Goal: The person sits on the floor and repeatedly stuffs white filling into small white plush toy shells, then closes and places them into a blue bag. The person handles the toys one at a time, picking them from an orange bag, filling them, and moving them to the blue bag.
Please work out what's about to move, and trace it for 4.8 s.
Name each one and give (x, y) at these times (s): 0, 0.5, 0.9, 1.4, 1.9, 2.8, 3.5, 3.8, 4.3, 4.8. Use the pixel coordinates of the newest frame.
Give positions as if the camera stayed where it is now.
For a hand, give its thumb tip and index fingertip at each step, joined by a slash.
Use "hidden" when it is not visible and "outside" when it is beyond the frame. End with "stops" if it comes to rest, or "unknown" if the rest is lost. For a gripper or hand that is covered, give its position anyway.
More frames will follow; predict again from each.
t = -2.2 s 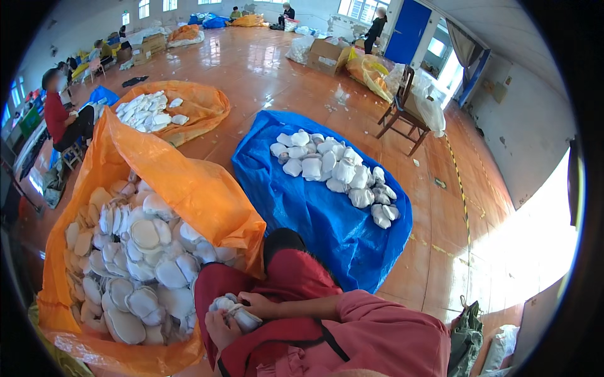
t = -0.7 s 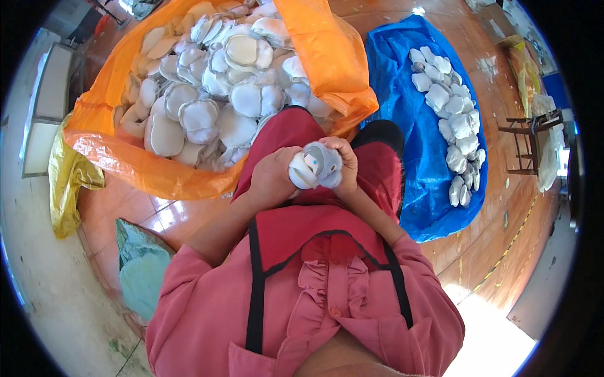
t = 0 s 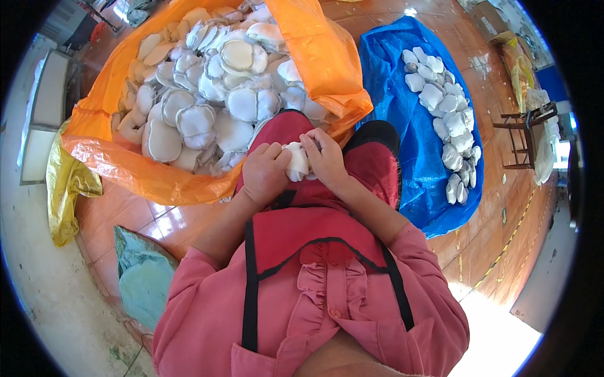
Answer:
white and gray plush doll shell: (298, 161) (307, 166) (311, 185) (301, 201) (302, 189) (309, 184) (314, 187) (313, 188) (316, 186) (303, 186)
left hand: (286, 163)/(284, 162) (300, 172)/(295, 151) (300, 191)/(294, 177) (279, 213)/(277, 208) (287, 191)/(272, 197) (303, 171)/(302, 165) (307, 184)/(304, 180) (305, 189)/(306, 183) (306, 185)/(304, 177) (293, 180)/(287, 174)
right hand: (302, 140)/(306, 142) (307, 141)/(310, 148) (299, 160)/(304, 161) (301, 181)/(303, 188) (304, 186)/(295, 173) (309, 155)/(309, 160) (305, 159)/(305, 164) (305, 161)/(303, 166) (309, 164)/(303, 172) (312, 185)/(302, 171)

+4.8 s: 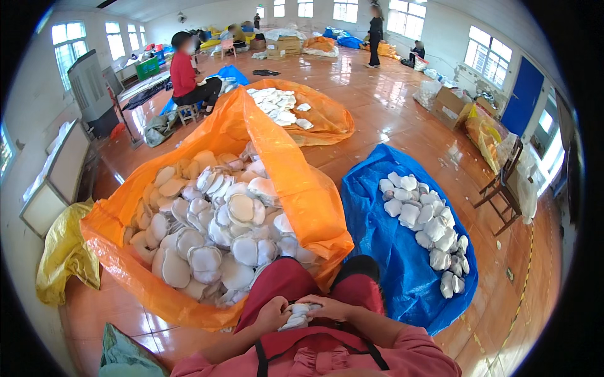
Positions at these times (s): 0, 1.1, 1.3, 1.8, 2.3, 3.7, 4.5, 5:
white and gray plush doll shell: (299, 316) (295, 316) (295, 317) (294, 308) (298, 284) (286, 285) (290, 282) (284, 283)
left hand: (290, 312)/(285, 308) (296, 310)/(291, 310) (295, 315)/(287, 312) (283, 295)/(278, 295) (288, 286)/(283, 285) (262, 280)/(268, 276) (269, 274)/(272, 269) (272, 279)/(273, 266)
right hand: (306, 314)/(297, 304) (303, 307)/(296, 302) (300, 311)/(293, 307) (302, 308)/(297, 295) (304, 275)/(303, 262) (299, 289)/(299, 277) (303, 276)/(298, 270) (303, 284)/(299, 278)

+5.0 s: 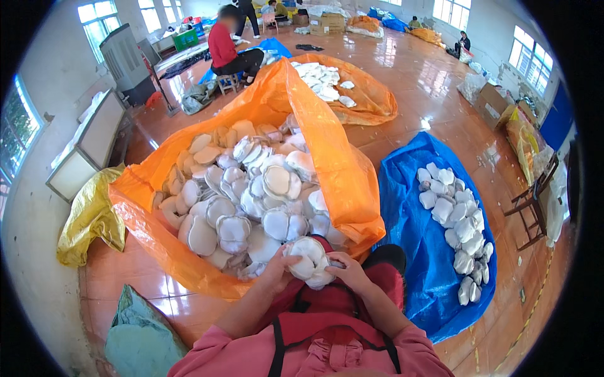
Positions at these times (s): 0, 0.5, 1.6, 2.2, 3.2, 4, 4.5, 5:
white and gray plush doll shell: (311, 262) (313, 275) (312, 278) (316, 287) (309, 283) (308, 289) stops
left hand: (299, 257)/(302, 243) (309, 276)/(309, 262) (308, 268)/(311, 256) (313, 289)/(312, 279) (305, 262)/(303, 258) (304, 282)/(304, 280) (291, 268)/(290, 264) (290, 274)/(290, 271)
right hand: (329, 265)/(327, 259) (329, 276)/(326, 271) (315, 281)/(317, 271) (321, 281)/(325, 277) (312, 270)/(312, 262) (302, 283)/(304, 272) (306, 278)/(302, 262) (297, 282)/(300, 261)

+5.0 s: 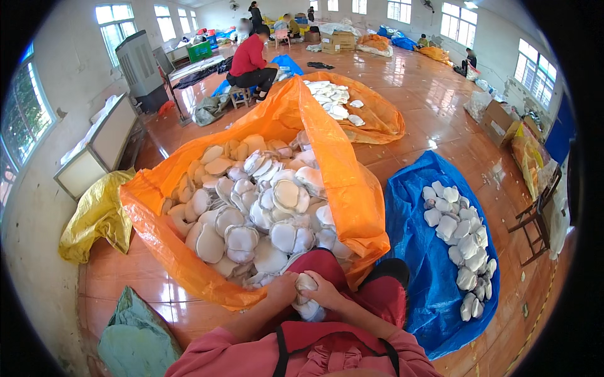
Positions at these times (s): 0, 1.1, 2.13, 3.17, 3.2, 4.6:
white and gray plush doll shell: (308, 297) (314, 306) (332, 275) (318, 294) stops
left hand: (295, 284)/(295, 281) (319, 278)/(319, 275) (322, 278)/(320, 269) (312, 283)/(314, 278) stops
right hand: (302, 292)/(306, 272) (314, 280)/(313, 274) (339, 271)/(338, 263) (320, 284)/(322, 267) (320, 285)/(321, 268) (322, 283)/(322, 275)

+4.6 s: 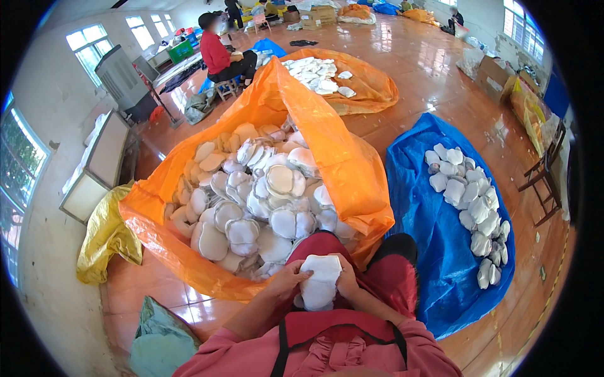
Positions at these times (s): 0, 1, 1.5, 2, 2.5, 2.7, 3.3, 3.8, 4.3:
white and gray plush doll shell: (319, 281) (316, 281) (324, 281) (324, 284) (332, 275) (332, 274) (331, 264) (332, 270) (330, 276)
left hand: (313, 271)/(315, 266) (312, 268)/(305, 260) (327, 271)/(321, 260) (317, 276)/(315, 271) (330, 286)/(332, 271) (332, 280)/(334, 268) (315, 259)/(323, 264) (330, 271)/(325, 260) (329, 282)/(330, 265)
right hand: (326, 268)/(325, 259) (319, 279)/(314, 263) (320, 277)/(318, 263) (331, 286)/(326, 270) (342, 267)/(338, 260) (341, 265)/(333, 263) (341, 280)/(342, 262) (341, 267)/(339, 257) (339, 278)/(336, 264)

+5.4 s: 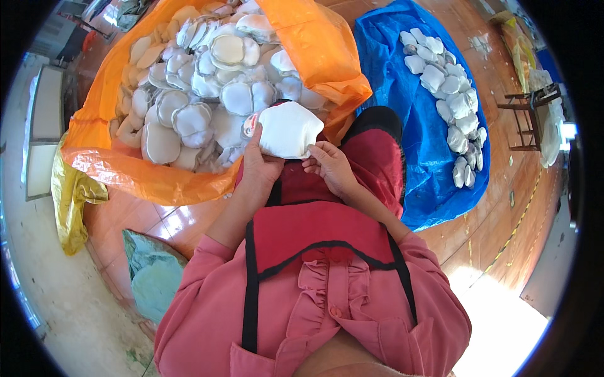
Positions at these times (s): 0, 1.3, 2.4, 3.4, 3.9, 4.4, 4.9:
white and gray plush doll shell: (284, 130) (288, 129) (282, 133) (297, 152) (308, 150) (320, 142) (472, 114)
left hand: (259, 125)/(270, 120) (277, 132)/(275, 128) (271, 131)/(265, 123) (296, 155)/(289, 133) (309, 156)/(304, 137) (308, 135)/(305, 121) (331, 164)/(335, 156)
right hand: (312, 147)/(308, 149) (316, 151)/(313, 142) (315, 147)/(306, 142) (310, 163)/(303, 150) (316, 164)/(311, 146) (329, 161)/(322, 146) (434, 116)/(429, 112)

